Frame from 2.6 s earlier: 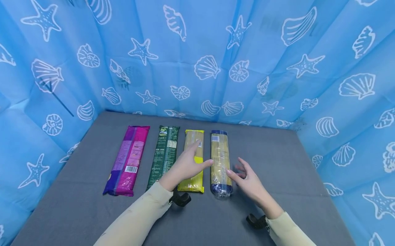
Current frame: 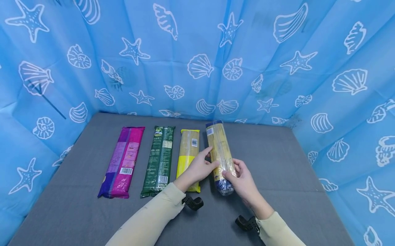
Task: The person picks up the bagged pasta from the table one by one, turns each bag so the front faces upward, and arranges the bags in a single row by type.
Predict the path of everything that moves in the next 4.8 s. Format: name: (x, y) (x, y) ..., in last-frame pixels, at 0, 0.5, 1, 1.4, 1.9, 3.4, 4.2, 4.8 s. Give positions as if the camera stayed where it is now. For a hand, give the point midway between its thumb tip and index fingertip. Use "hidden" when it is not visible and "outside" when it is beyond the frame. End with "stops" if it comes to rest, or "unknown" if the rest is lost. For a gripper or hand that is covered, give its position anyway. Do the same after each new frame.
blue and clear spaghetti bag: (220, 156) (217, 146) (200, 150) (200, 152) (203, 160) (235, 148) stops
left hand: (220, 153) (216, 146) (205, 145) (203, 147) (206, 151) (237, 165) (234, 163) (221, 157)
right hand: (230, 166) (228, 163) (216, 171) (214, 173) (221, 168) (248, 153) (242, 153) (240, 147)

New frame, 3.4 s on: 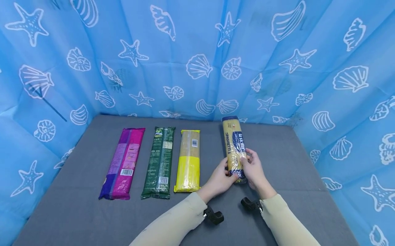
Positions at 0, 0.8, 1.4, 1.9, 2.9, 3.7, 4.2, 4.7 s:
yellow pasta bag: (189, 160) (189, 160) (189, 160) (189, 160) (188, 160) (193, 161) (195, 157) (200, 147)
left hand: (238, 165) (235, 163) (221, 158) (194, 151) (188, 159) (193, 156) (194, 154) (197, 147)
right hand: (249, 152) (243, 153) (240, 147) (217, 154) (199, 170) (202, 166) (205, 163) (209, 155)

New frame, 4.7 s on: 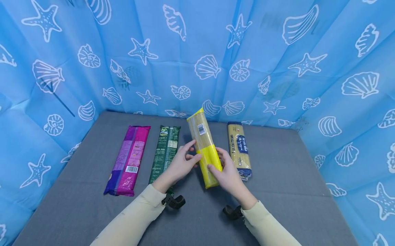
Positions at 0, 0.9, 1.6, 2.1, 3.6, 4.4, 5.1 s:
yellow pasta bag: (206, 148) (189, 150) (187, 151) (190, 159) (215, 143) stops
left hand: (202, 147) (193, 145) (186, 141) (189, 141) (213, 161) stops
right hand: (215, 156) (206, 168) (204, 168) (207, 168) (225, 151) stops

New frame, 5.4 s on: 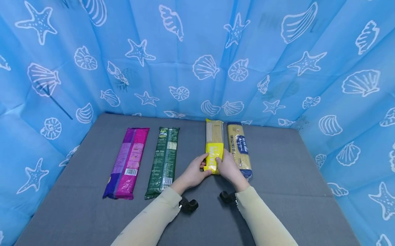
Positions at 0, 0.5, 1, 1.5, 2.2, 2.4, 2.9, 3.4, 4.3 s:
green Olivoila pasta bag: (164, 161) (164, 161) (164, 161) (164, 161) (165, 162) (166, 163) (167, 162) (171, 159) (181, 153)
left hand: (214, 162) (193, 151) (175, 148) (167, 149) (165, 154) (165, 153) (167, 151) (171, 147) (179, 147)
right hand: (223, 153) (210, 149) (191, 158) (179, 165) (173, 172) (173, 172) (172, 172) (180, 164) (191, 158)

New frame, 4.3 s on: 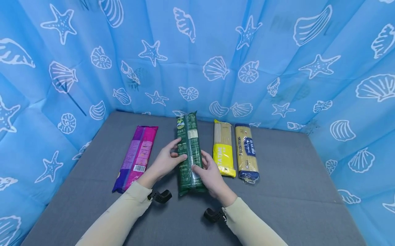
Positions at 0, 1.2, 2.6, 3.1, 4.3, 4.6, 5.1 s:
green Olivoila pasta bag: (189, 152) (177, 143) (181, 155) (182, 158) (197, 145) stops
left hand: (187, 146) (182, 142) (178, 141) (180, 142) (195, 150) stops
right hand: (199, 157) (188, 164) (195, 169) (195, 172) (205, 153) (203, 155) (206, 157)

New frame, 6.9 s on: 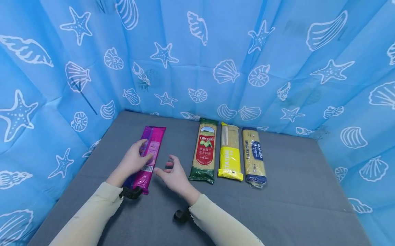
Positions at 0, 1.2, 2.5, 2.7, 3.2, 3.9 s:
pink and purple pasta bag: (146, 159) (152, 165) (177, 153) (180, 148) (181, 137) (173, 144)
left hand: (153, 147) (152, 155) (176, 149) (178, 145) (180, 138) (174, 137)
right hand: (167, 161) (157, 171) (186, 159) (189, 155) (193, 151) (186, 160)

